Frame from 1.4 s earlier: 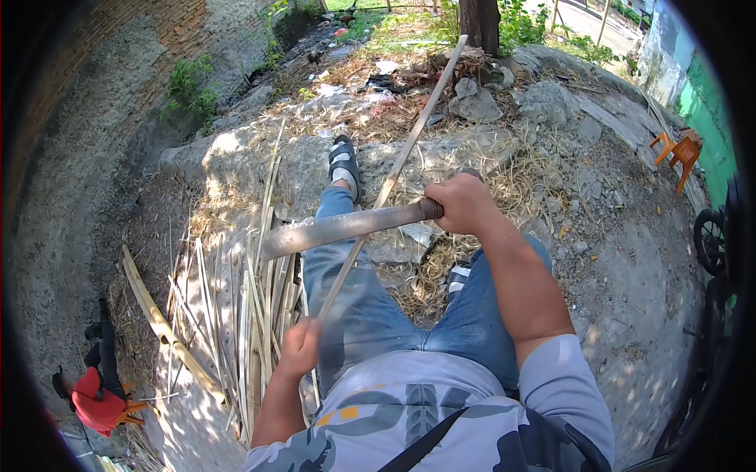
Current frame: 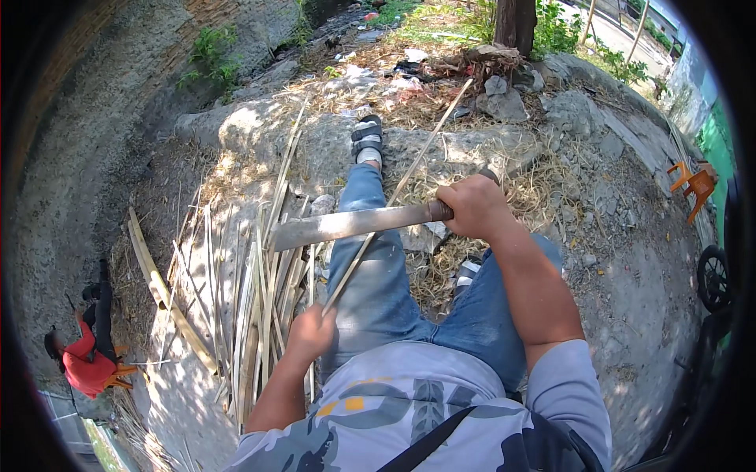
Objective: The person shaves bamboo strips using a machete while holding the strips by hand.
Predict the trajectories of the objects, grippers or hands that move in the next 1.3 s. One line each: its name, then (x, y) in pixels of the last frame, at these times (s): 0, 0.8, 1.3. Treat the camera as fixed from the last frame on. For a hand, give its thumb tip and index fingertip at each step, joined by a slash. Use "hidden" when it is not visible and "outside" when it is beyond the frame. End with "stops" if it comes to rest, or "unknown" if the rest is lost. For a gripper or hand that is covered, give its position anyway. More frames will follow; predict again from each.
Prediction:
machete with long steel blade: (376, 219) (375, 222) (395, 136)
long thin bamboo strip: (393, 197) (423, 180) (419, 177)
left hand: (335, 311)/(325, 315) (354, 312)/(335, 313) (323, 301)/(325, 311)
right hand: (446, 213)/(446, 200) (446, 218)/(445, 204) (461, 190)/(466, 182)

